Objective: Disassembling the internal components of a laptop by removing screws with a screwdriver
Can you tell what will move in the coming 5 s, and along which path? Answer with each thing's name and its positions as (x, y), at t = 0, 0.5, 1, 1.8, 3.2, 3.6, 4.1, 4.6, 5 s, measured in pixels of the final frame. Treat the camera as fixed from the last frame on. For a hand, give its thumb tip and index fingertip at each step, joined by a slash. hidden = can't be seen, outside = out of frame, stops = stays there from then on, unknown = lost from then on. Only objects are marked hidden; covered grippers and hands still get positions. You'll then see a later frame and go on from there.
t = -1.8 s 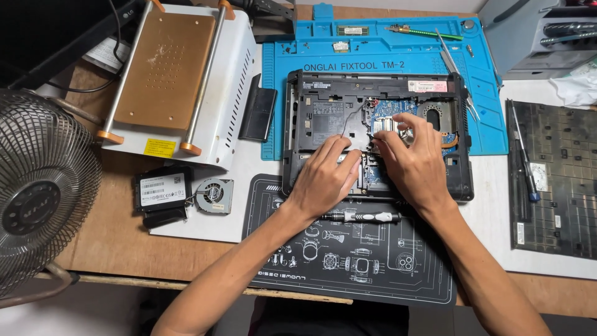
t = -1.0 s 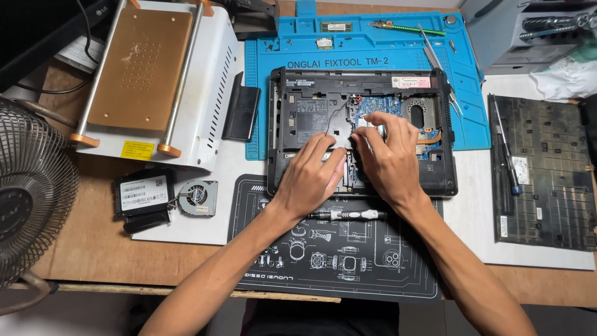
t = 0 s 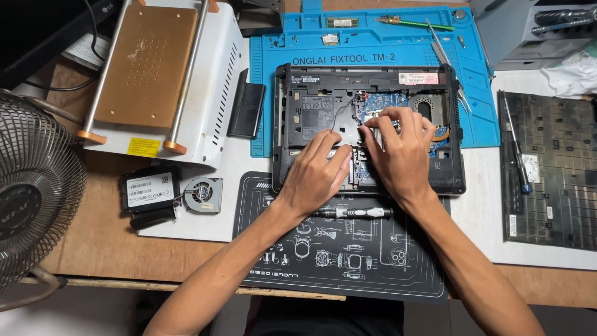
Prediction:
right hand: (367, 126)/(372, 126) (368, 124)/(371, 124) (366, 122)/(370, 122) (361, 123)/(369, 126) (362, 122)/(368, 123) (364, 120)/(368, 124) (361, 121)/(363, 123) (364, 119)/(372, 119) (360, 108)/(365, 107)

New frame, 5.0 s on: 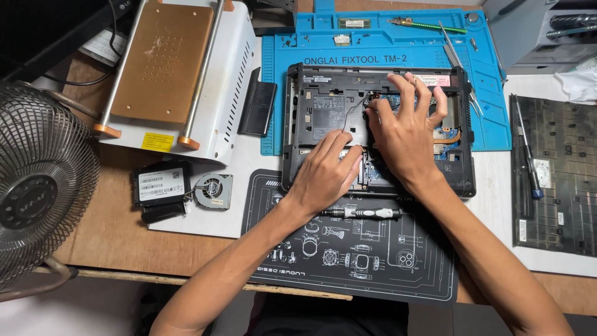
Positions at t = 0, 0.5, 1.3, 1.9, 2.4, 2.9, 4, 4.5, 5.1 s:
thin black antenna wires: (359, 104) (357, 106) (358, 104) (364, 97) (362, 99) (360, 100) (381, 107) (378, 78) (405, 86)
left hand: (356, 157)/(358, 151) (358, 156)/(358, 150) (356, 156)/(357, 151) (349, 151)/(349, 140) (355, 156)/(358, 149) (358, 155)/(361, 146) (369, 122)/(371, 124) (379, 99)/(363, 106) (394, 101)/(404, 54)
right hand: (371, 109)/(376, 108) (366, 102)/(373, 108) (367, 97)/(376, 99) (385, 93)/(389, 98) (371, 99)/(379, 102) (370, 103)/(367, 96) (381, 117)/(380, 113) (381, 120)/(385, 73) (385, 98)/(381, 96)

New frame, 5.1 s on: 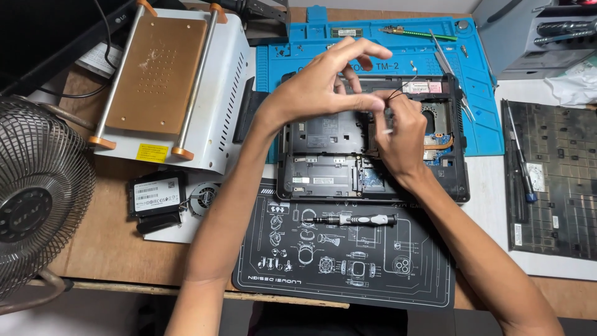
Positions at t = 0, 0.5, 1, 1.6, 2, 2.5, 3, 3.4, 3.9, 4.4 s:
thin black antenna wires: (396, 92) (397, 98) (367, 63) (360, 55) (360, 58) (358, 60) (359, 56) (358, 58) (359, 55) (356, 60)
left hand: (383, 108)/(392, 62) (371, 108)/(368, 108) (364, 96)/(356, 94) (365, 93)/(358, 93) (366, 94)/(359, 92) (368, 91)/(356, 94) (368, 91)/(356, 94) (366, 94)/(359, 94) stops

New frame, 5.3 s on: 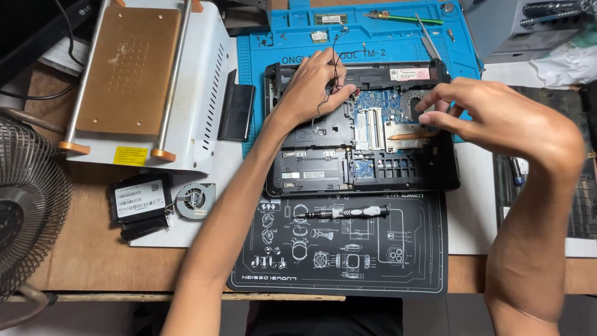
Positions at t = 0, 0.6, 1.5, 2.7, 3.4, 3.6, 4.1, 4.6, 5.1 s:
black and white precision screwdriver: (342, 213) (342, 213) (342, 213) (342, 213) (336, 220) (336, 197) (466, 115) (442, 134) (467, 158)
thin black antenna wires: (335, 71) (337, 72) (337, 82) (340, 81) (340, 82) (339, 86) (330, 104) stops
left hand: (355, 87)/(334, 93) (359, 87)/(337, 93) (343, 93)/(335, 95) (348, 96)/(332, 96) (344, 94)/(333, 97) (345, 92)/(333, 96) (337, 51)/(327, 59) (315, 24)/(309, 24) (338, 42)/(328, 45)
right hand: (425, 118)/(424, 115) (486, 117)/(481, 119) (368, 210)/(386, 197) (360, 196)/(339, 182) (352, 212)/(331, 194) (350, 210)/(339, 185) (460, 121)/(477, 109) (447, 150)/(455, 128) (459, 169)/(468, 158)

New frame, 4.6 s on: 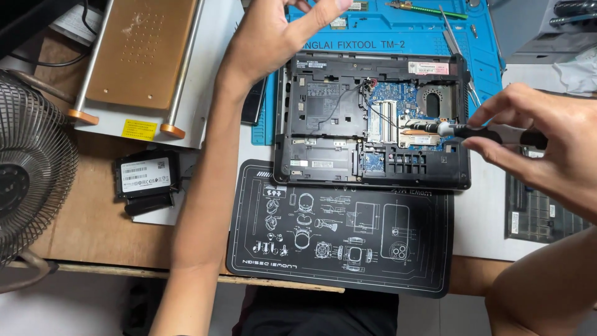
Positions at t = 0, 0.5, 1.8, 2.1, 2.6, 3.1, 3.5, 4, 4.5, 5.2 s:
black and white precision screwdriver: (462, 131) (485, 158) (495, 155) (530, 144) (563, 86) outside (556, 100) (526, 149) (536, 153) (542, 159)
left hand: (343, 3)/(336, 4) (365, 24)/(353, 28) (389, 42)/(371, 46) (391, 44)/(372, 50) (385, 42)/(366, 46) (382, 34)/(365, 43) (340, 96)/(330, 95) (314, 112)/(309, 110) (308, 108)/(307, 111) (309, 105)/(304, 111)
right hand: (465, 148)/(476, 126) (475, 168)/(485, 158) (482, 160)/(492, 151) (513, 149)/(529, 143) outside outside (545, 94)/(561, 82) (531, 145)/(519, 134) (546, 150)/(532, 145) (553, 158)/(539, 148)

